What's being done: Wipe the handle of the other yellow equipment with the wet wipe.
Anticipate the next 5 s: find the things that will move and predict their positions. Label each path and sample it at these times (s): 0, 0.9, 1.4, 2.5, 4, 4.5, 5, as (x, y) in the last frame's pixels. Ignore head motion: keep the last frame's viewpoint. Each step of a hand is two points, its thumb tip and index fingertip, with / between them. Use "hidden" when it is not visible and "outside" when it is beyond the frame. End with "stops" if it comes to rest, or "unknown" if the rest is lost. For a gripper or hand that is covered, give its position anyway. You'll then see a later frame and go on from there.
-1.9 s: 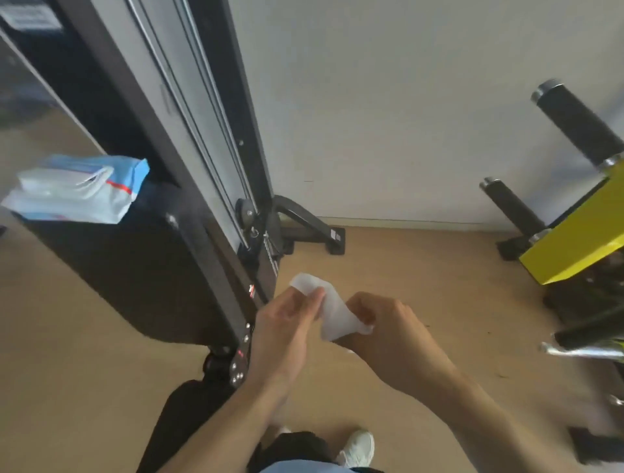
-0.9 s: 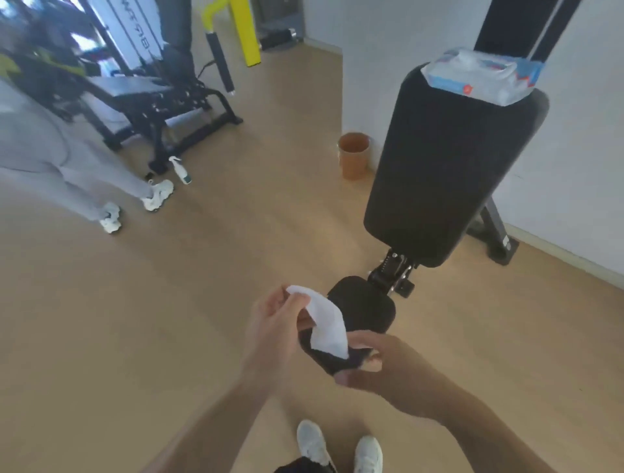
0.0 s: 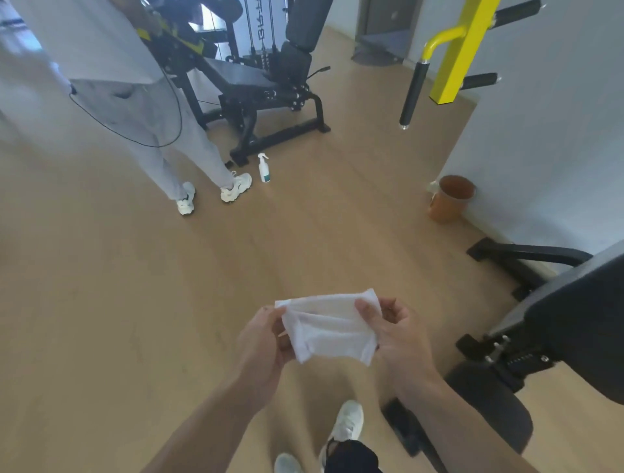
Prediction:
white wet wipe: (330, 327) (380, 140) (419, 64) (406, 81) (403, 113) (402, 108) (409, 87)
left hand: (285, 312)/(299, 316) (373, 136)/(370, 131) (383, 74)/(389, 66) (437, 39)/(446, 26) (438, 36)/(447, 29) (439, 35)/(448, 26) (436, 42)/(446, 35)
right hand: (359, 299)/(364, 305) (384, 139)/(382, 157) (424, 58)/(416, 66) (412, 66)/(415, 78) (401, 106)/(403, 112) (403, 101)/(403, 108) (415, 75)/(417, 76)

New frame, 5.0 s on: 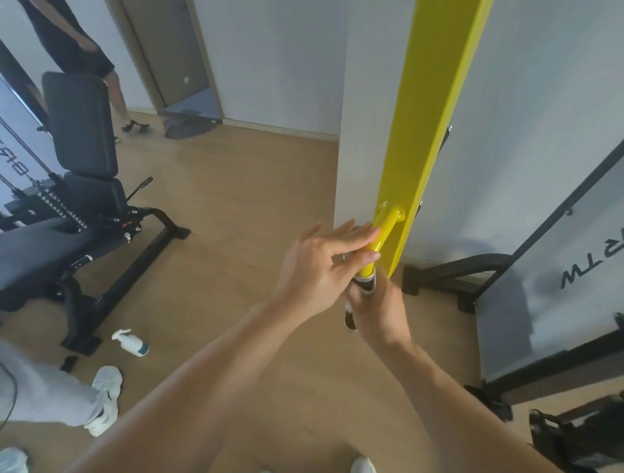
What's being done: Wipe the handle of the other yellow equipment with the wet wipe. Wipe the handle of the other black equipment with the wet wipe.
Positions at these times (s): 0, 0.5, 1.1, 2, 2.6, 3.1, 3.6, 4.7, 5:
white wet wipe: (351, 304) (319, 343) (268, 255) (354, 179) (406, 197) (410, 213) (405, 217) (411, 217) (408, 205)
left hand: (375, 251)/(377, 226) (309, 273)/(312, 251) (260, 233)/(263, 242) (351, 177)/(352, 176) (376, 181)/(395, 177) (409, 194)/(423, 198) (408, 184)/(420, 199) (415, 195)/(422, 196) (412, 195)/(419, 198)
right hand: (346, 277)/(351, 281) (315, 348)/(324, 360) (286, 248)/(275, 249) (355, 171)/(351, 173) (378, 199)/(389, 196) (404, 210)/(429, 219) (401, 213)/(413, 222) (401, 220)/(414, 226) (406, 202)/(409, 220)

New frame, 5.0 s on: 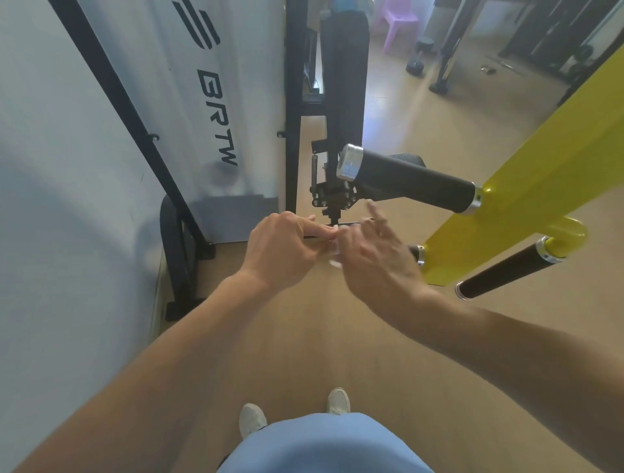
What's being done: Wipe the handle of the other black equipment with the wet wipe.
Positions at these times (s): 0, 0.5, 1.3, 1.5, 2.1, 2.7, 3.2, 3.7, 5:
white wet wipe: (337, 250) (338, 247) (378, 226) (346, 249) (459, 130) (414, 205) (398, 195) (377, 193) (382, 181)
left hand: (338, 240)/(339, 231) (338, 240)/(344, 220) (334, 244)/(338, 228) (332, 240)/(339, 226) (325, 194)/(331, 168) (349, 164)/(353, 154) (353, 161)/(356, 150) (362, 159)/(362, 149) (360, 159)/(357, 144)
right hand: (358, 244)/(358, 246) (356, 254)/(351, 248) (354, 249)/(361, 245) (364, 252)/(360, 244) (488, 123)/(457, 122) (438, 226)/(446, 202) (426, 199)/(429, 190) (380, 211)/(407, 183) (400, 194)/(417, 184)

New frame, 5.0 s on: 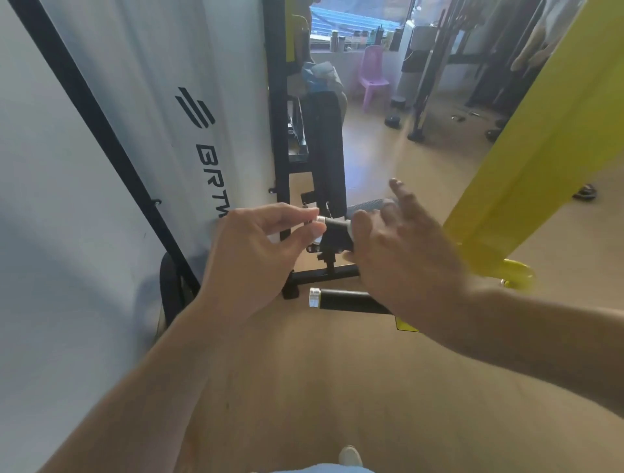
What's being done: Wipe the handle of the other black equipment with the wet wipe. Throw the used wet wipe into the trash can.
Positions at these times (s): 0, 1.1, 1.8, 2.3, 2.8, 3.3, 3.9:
white wet wipe: (350, 234) (334, 240) (368, 247) (280, 322) (136, 416) (50, 457) (132, 449)
left hand: (323, 221)/(321, 208) (318, 223)/(317, 209) (320, 228)/(313, 208) (251, 329)/(271, 311) (130, 414)/(124, 416) (33, 461)/(46, 451) (122, 457)/(125, 454)
right hand: (365, 244)/(380, 234) (347, 239)/(349, 229) (379, 238)/(384, 232) (280, 335)/(301, 317) (110, 397)/(131, 426) (46, 466)/(34, 465) (132, 445)/(133, 442)

